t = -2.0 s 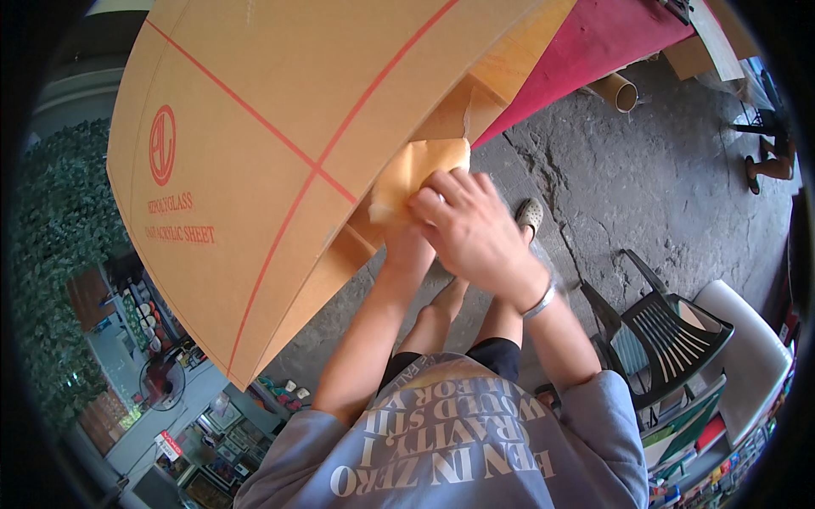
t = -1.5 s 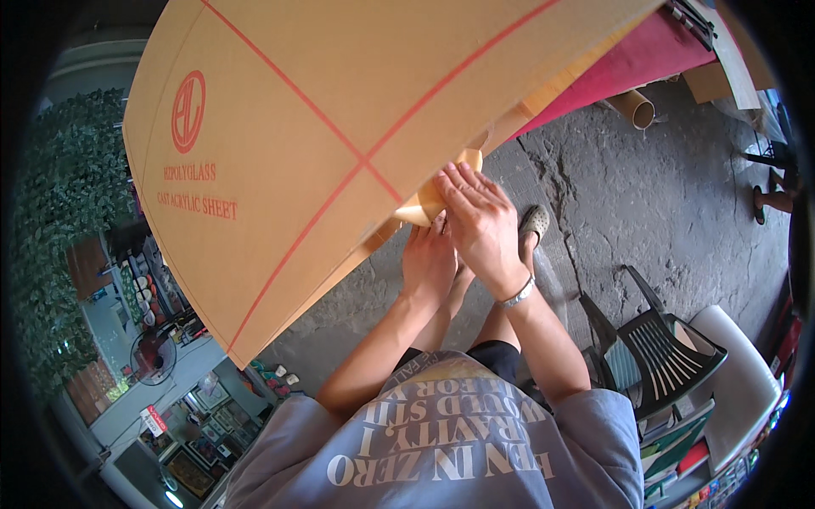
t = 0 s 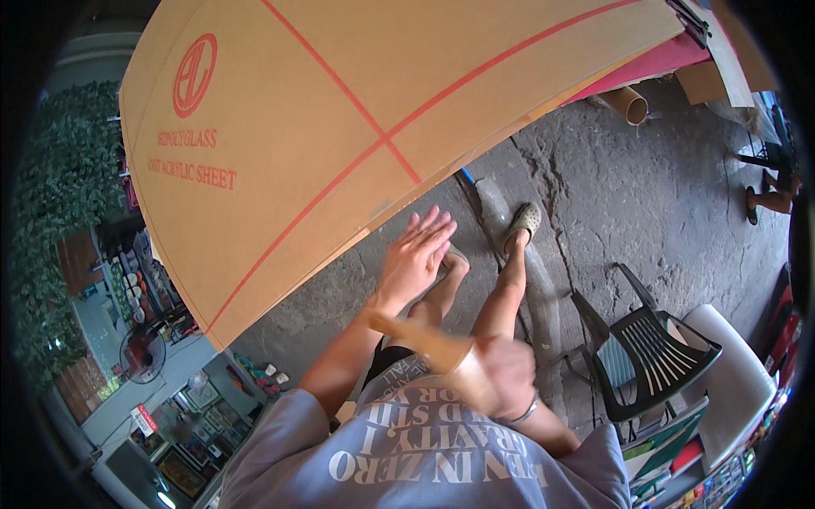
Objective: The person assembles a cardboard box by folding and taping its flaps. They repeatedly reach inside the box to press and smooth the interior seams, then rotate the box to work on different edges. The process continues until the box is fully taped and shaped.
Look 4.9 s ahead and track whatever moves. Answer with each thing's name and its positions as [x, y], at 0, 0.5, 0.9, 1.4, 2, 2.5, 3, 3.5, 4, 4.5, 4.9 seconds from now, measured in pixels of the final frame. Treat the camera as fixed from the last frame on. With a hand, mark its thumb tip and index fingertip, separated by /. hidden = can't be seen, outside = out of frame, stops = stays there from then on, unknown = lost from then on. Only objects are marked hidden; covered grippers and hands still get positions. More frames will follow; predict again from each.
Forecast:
large piece of brown backing paper: [439, 352] [445, 277] [427, 263] [436, 260] [445, 244] [445, 242] [444, 237] [442, 236] [446, 237] [453, 233] [455, 232]
thin strip of brown backing paper: hidden hidden hidden hidden hidden hidden [482, 151] [509, 139] [498, 139] [514, 124] [534, 135]
left hand: [445, 242]/[450, 223] [433, 244]/[438, 229] [411, 200]/[426, 198] [426, 192]/[446, 197] [426, 183]/[445, 178] [430, 178]/[444, 178] [431, 178]/[445, 176] [430, 179]/[444, 175] [431, 177]/[446, 173] [438, 172]/[450, 167] [440, 171]/[454, 169]
right hand: [469, 357]/[466, 347] [466, 253]/[469, 245] [432, 168]/[440, 184] [449, 167]/[448, 184] [445, 166]/[455, 179] [452, 171]/[455, 182] [497, 160]/[498, 162] [539, 146]/[540, 146] [502, 151]/[511, 141] [525, 135]/[525, 130] [545, 154]/[549, 150]

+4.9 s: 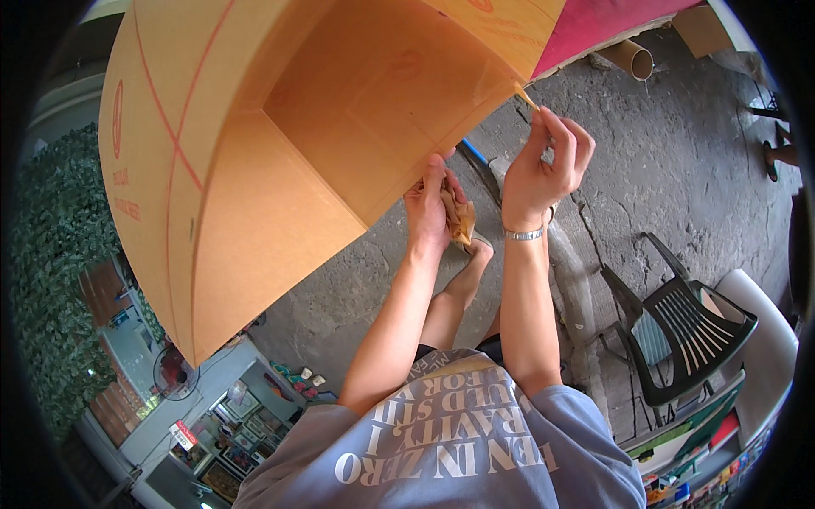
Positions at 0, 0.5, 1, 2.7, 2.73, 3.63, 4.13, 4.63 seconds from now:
large piece of brown backing paper: [458, 218] [460, 245] [460, 229] [462, 215] [462, 215] [465, 211] [463, 215] [473, 232]
tiny scrap of brown backing paper: hidden hidden hidden hidden hidden [489, 92] [522, 122] hidden
left hand: [433, 154]/[450, 149] [442, 174]/[461, 171] [430, 161]/[448, 160] [427, 150]/[441, 152] [427, 150]/[441, 152] [427, 150]/[442, 153] [430, 152]/[452, 149] [463, 172]/[477, 170]
right hand: [543, 118]/[546, 112] [470, 213]/[463, 198] [487, 94]/[488, 65] [490, 100]/[498, 92] [491, 102]/[499, 94] [503, 96]/[502, 88] [535, 125]/[534, 114] [517, 126]/[520, 141]

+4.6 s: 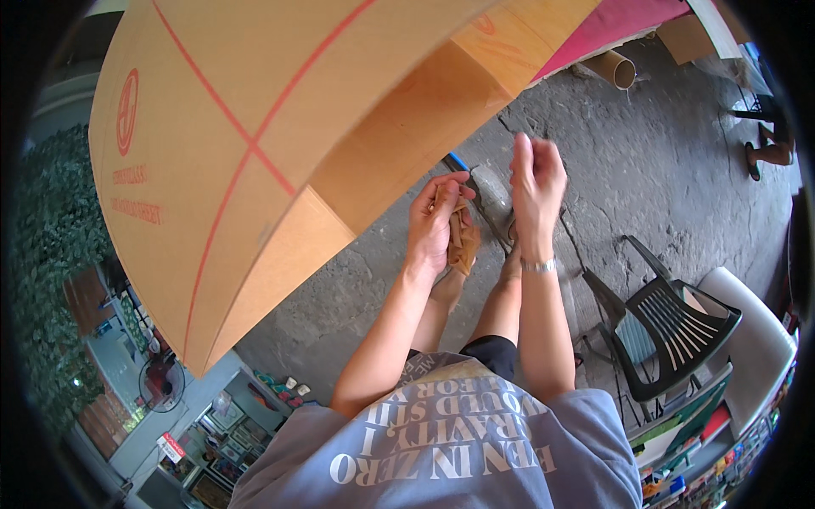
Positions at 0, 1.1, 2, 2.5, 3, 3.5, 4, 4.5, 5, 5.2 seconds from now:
large piece of brown backing paper: [462, 239] [449, 230] [449, 229] [446, 230] [445, 228] [454, 227] [487, 192] outside hidden hidden
left hand: [452, 181]/[466, 179] [417, 167]/[431, 166] [417, 168]/[434, 167] [416, 168]/[432, 168] [415, 167]/[432, 169] [439, 180]/[452, 169] [460, 174]/[487, 154] [459, 189]/[469, 186] [431, 169]/[449, 165] [431, 167]/[450, 163]
right hand: [506, 137]/[508, 152] [491, 84]/[491, 118] [492, 86]/[500, 101] [501, 89]/[493, 105] [498, 93]/[499, 111] [501, 184]/[503, 181] [510, 225]/[520, 184] outside [484, 132]/[488, 99] [491, 128]/[496, 102]

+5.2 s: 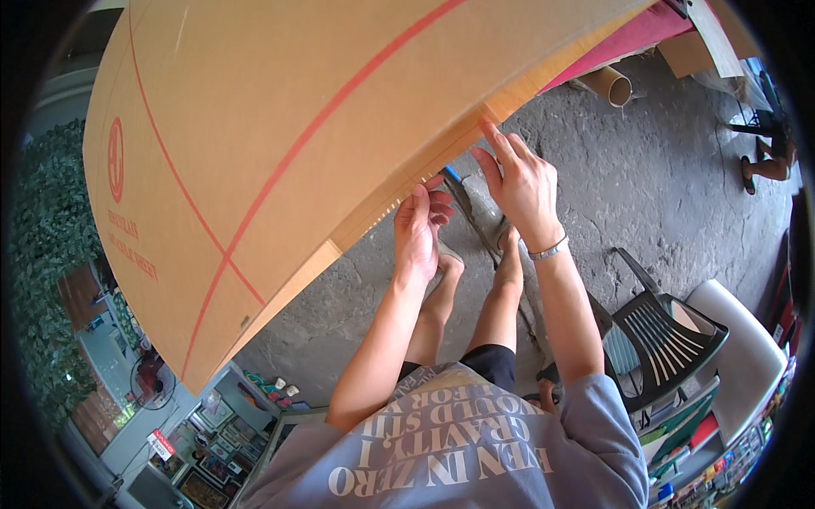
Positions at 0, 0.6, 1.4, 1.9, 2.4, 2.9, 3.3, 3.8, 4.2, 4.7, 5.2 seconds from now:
paper-covered acrylic box: [306, 146] [306, 146] [306, 146] [306, 146] [296, 93] [265, 46] [321, 25] [270, 56] [151, 98] [130, 76] [142, 70]
left hand: [417, 186]/[437, 180] [417, 186]/[437, 177] [432, 329]/[447, 325] [75, 381]/[90, 356] [152, 10]/[168, 15] [150, 104]/[171, 103] [278, 158]/[314, 147] [295, 150]/[322, 168] [191, 183]/[208, 156] [168, 225]/[169, 156] [170, 231]/[172, 160]
right hand: [477, 149]/[484, 123] [474, 137]/[484, 121] [544, 238]/[553, 240] [529, 297]/[529, 302] [439, 169]/[423, 166] [519, 27]/[506, 49] unknown

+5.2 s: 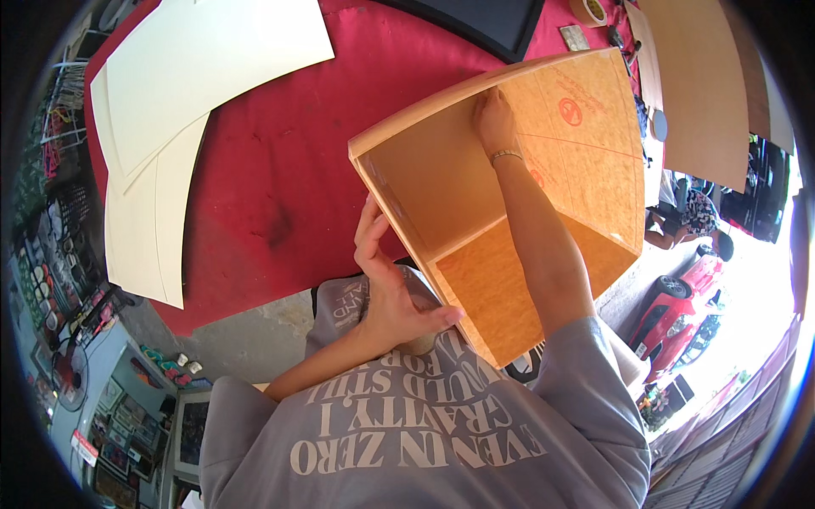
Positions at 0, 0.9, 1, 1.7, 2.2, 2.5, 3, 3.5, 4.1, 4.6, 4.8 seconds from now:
paper-covered acrylic box: [507, 201] [499, 194] [498, 195] [497, 202] [504, 208] [509, 211] [510, 232] [512, 255] [551, 289] [562, 317] [554, 337]
right hand: [485, 97]/[486, 82] [487, 92]/[488, 83] [487, 91]/[487, 83] [480, 89]/[488, 90] [487, 93]/[490, 88] [486, 101]/[490, 92] [490, 114]/[492, 106] [492, 127]/[499, 118] [442, 219]/[446, 214] [428, 241]/[430, 238] [430, 238]/[430, 234]

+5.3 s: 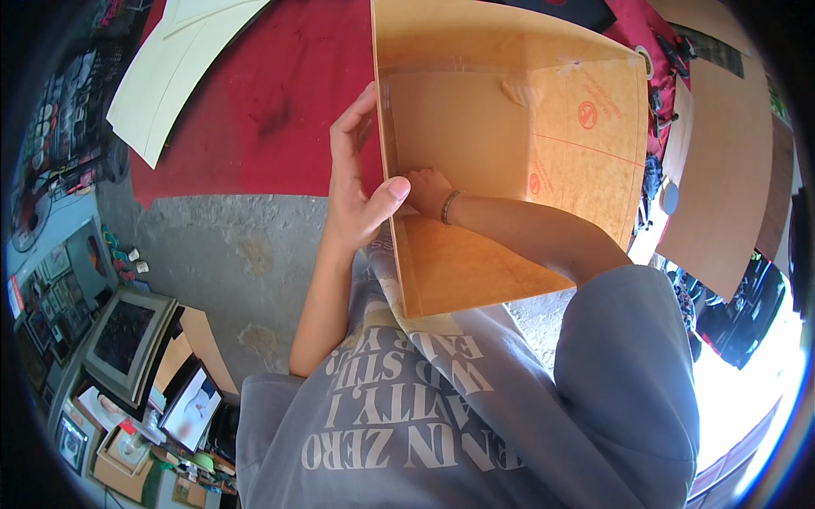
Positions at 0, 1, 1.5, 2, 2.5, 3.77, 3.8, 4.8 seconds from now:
right hand: [407, 216]/[414, 199] [409, 195]/[407, 190] [400, 204]/[400, 202] [401, 203]/[401, 200] [404, 203]/[403, 202] [411, 191]/[412, 188] [411, 192]/[411, 189] [408, 206]/[409, 205]

